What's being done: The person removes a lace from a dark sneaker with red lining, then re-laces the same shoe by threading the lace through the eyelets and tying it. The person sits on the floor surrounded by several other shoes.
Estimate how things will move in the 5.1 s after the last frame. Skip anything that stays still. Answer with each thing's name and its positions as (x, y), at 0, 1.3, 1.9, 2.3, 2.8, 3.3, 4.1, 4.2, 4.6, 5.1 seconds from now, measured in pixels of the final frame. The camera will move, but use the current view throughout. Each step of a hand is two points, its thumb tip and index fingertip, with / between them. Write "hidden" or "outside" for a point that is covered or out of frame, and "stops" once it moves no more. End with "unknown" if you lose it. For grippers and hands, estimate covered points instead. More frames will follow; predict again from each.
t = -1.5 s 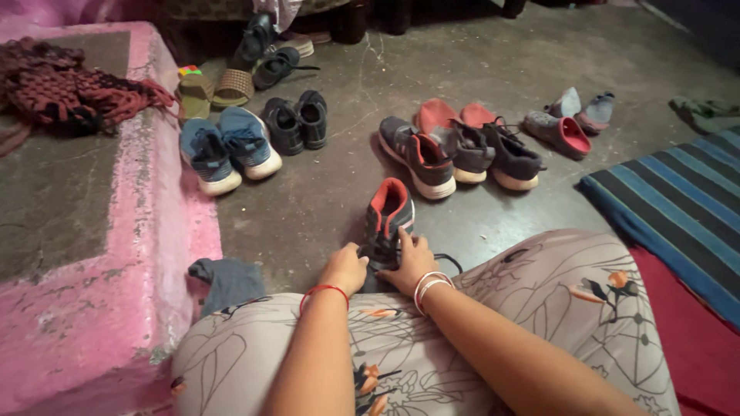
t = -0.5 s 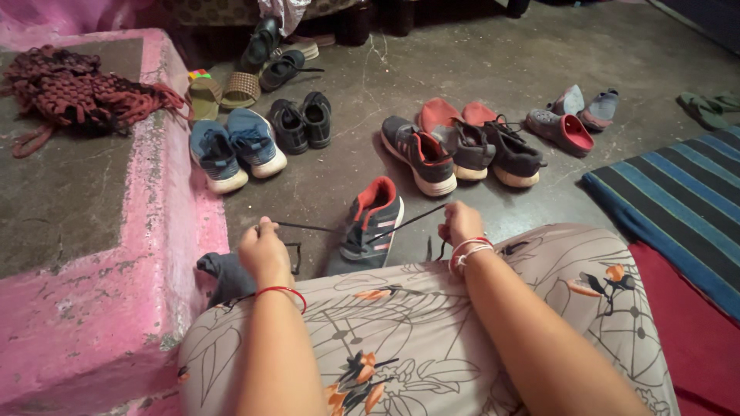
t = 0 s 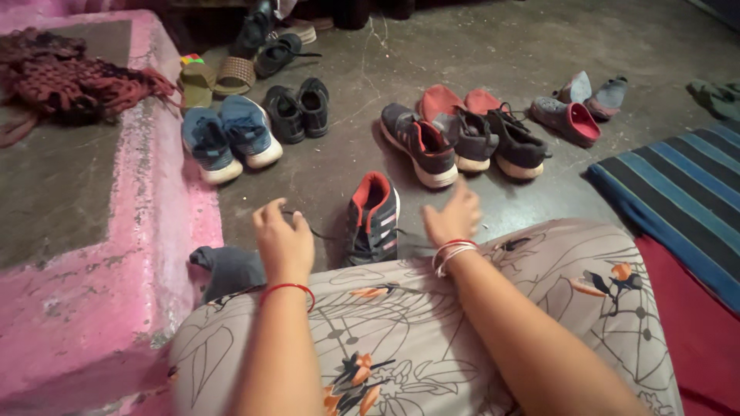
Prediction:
black shoelace: (357, 245) (369, 238) (376, 240) (377, 241) (375, 241) (374, 244) (455, 198) (475, 196) (487, 201) (483, 198)
left hand: (297, 213)/(283, 203) (367, 238)/(366, 231) (369, 244)/(369, 242) (366, 242)/(369, 242) (369, 244)/(370, 238) (367, 251)/(365, 218) (354, 255)/(354, 223) (339, 244)/(349, 220) (385, 283)/(370, 240) (380, 285)/(364, 231)
right hand: (427, 210)/(460, 180) (386, 229)/(377, 209) (393, 233)/(388, 214) (393, 232)/(389, 216) (382, 234)/(387, 206) (378, 243)/(381, 239) (597, 137)/(585, 135) (621, 144)/(611, 141) (630, 160)/(621, 148) (622, 150)/(615, 150)

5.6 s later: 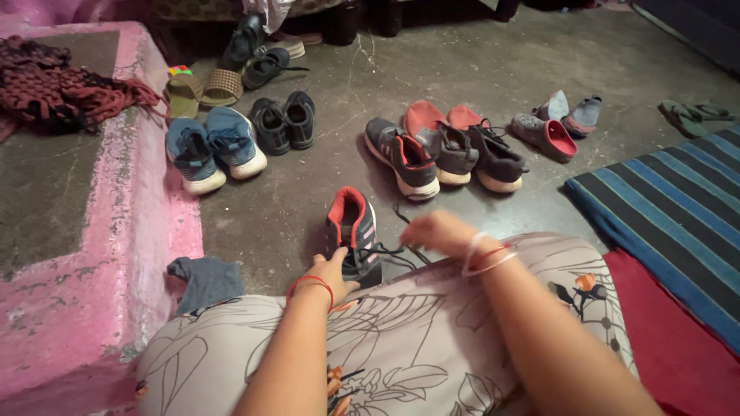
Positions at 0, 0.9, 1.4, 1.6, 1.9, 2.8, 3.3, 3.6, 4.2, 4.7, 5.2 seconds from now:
black shoelace: (387, 251) (381, 249) (379, 246) (379, 238) (398, 218) (378, 240) (358, 236) (364, 241) (355, 236) (340, 245) (334, 245)
left hand: (357, 288)/(344, 246) (358, 286)/(347, 245) (356, 286)/(345, 245) (356, 284)/(345, 244) (358, 284)/(346, 245) (340, 244)/(328, 228) (352, 244)/(349, 239) (351, 246)/(352, 244) (342, 250)/(319, 232) (335, 247)/(328, 251) (326, 250)/(327, 258)
right hand: (413, 237)/(408, 241) (394, 237)/(398, 238) (382, 268)/(385, 260) (392, 221)/(393, 228) (446, 167)/(440, 169) (372, 254)/(368, 228) (377, 244)/(368, 231) (372, 249)/(369, 229) (361, 243)/(357, 233) (349, 243)/(346, 241) (347, 246)/(342, 246)

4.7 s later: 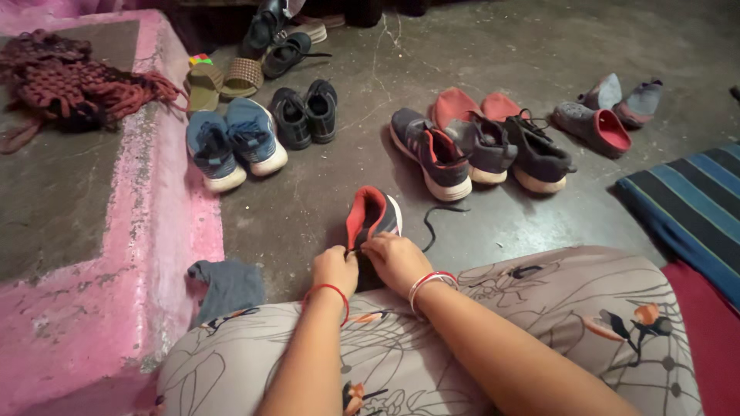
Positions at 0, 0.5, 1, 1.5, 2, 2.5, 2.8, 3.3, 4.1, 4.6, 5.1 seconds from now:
black shoelace: (358, 251) (353, 250) (349, 252) (352, 256) (357, 258) (302, 261) (341, 261) (361, 259) (339, 253) (340, 256) (355, 259)
left hand: (354, 252)/(346, 256) (345, 253)/(346, 260) (343, 253)/(346, 262) (350, 255)/(356, 257) (337, 254)/(341, 253) (115, 276)/(128, 271) (314, 229)/(302, 224) (347, 247)/(342, 250) (283, 217)/(279, 218) (282, 217)/(279, 215) (327, 214)/(332, 204)
right hand: (369, 252)/(365, 248) (366, 255)/(361, 254) (363, 256)/(360, 255) (363, 255)/(359, 254) (368, 269)/(368, 259) (355, 285)/(370, 248) (357, 285)/(366, 239) (360, 290)/(376, 231) (405, 246)/(387, 235) (393, 252)/(371, 231) (388, 249)/(371, 229)

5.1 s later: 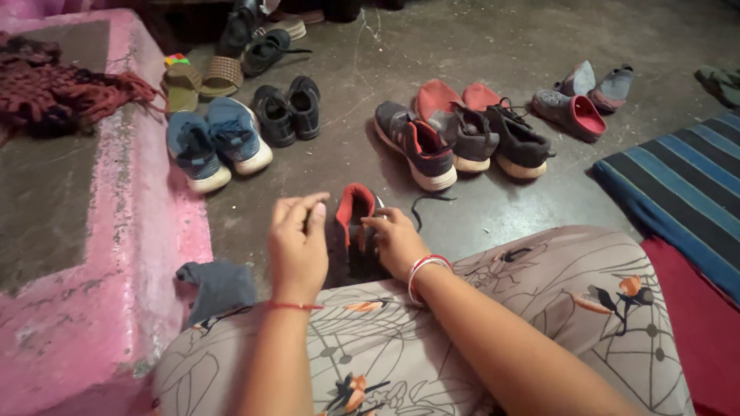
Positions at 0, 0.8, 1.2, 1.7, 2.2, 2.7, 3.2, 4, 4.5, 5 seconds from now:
black shoelace: (351, 248) (376, 237) (374, 226) (381, 234) (366, 236) (372, 252) (378, 254) (367, 251) stops
left hand: (321, 205)/(326, 195) (370, 210)/(380, 202) (324, 201)/(325, 195) (335, 204)/(337, 201) (355, 212)/(355, 208) (353, 245)/(354, 238) (327, 238)/(328, 231) (354, 247)/(358, 243) stops
right hand: (382, 239)/(364, 221) (375, 219)/(359, 220) (410, 193)/(420, 215) (410, 214)/(413, 230) (376, 242)/(363, 214) (392, 230)/(396, 232) (419, 188)/(414, 186) (379, 249)/(381, 248) stops

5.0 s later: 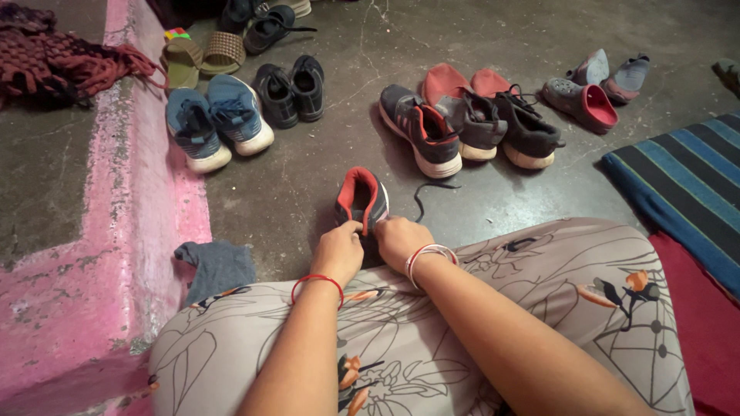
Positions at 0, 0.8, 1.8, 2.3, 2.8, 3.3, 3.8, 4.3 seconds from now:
black shoelace: (368, 239) (366, 237) (363, 236) (310, 216) (337, 237) (344, 233) (386, 226) (399, 237)
left hand: (354, 235)/(360, 227) (359, 229)/(363, 229) (354, 231)/(357, 228) (191, 198)/(196, 195) (165, 194)/(165, 188) (156, 205)/(158, 198) (354, 54)/(354, 54) (306, 217)/(300, 209)
right hand: (378, 234)/(380, 236) (376, 233)/(375, 234) (376, 230)/(361, 210) (387, 228)/(365, 216) (388, 255)/(383, 236) (417, 216)/(433, 217) (509, 150)/(528, 129) (531, 130)/(550, 121)

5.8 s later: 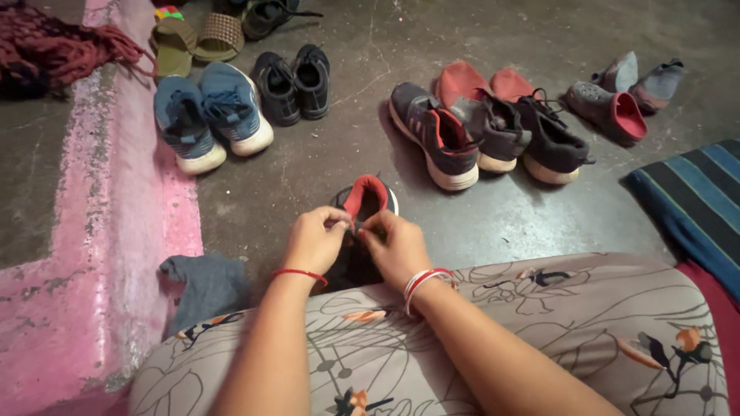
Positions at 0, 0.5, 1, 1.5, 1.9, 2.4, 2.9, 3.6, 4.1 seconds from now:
dark sneaker with red lining: (364, 228) (363, 237) (360, 237) (359, 235) (361, 232) (360, 228) (362, 230) (362, 235) (351, 240)
black shoelace: (353, 229) (327, 196) (322, 233) (339, 233) (340, 233) (344, 226) (346, 232) (364, 239) (421, 209)
left hand: (344, 227)/(348, 217) (243, 180)/(226, 157) (181, 204)/(156, 186) (334, 252)/(336, 244) (333, 252)/(336, 245) (338, 240)/(337, 240) (342, 243)/(343, 231) (352, 262)/(348, 241) (339, 257)/(333, 238)
right hand: (359, 233)/(363, 228) (368, 212)/(360, 203) (353, 254)/(352, 248) (359, 248)/(349, 222) (360, 249)/(353, 219) (360, 244)/(351, 239) (355, 251)/(352, 239) (373, 233)/(370, 230) (551, 149)/(544, 149)

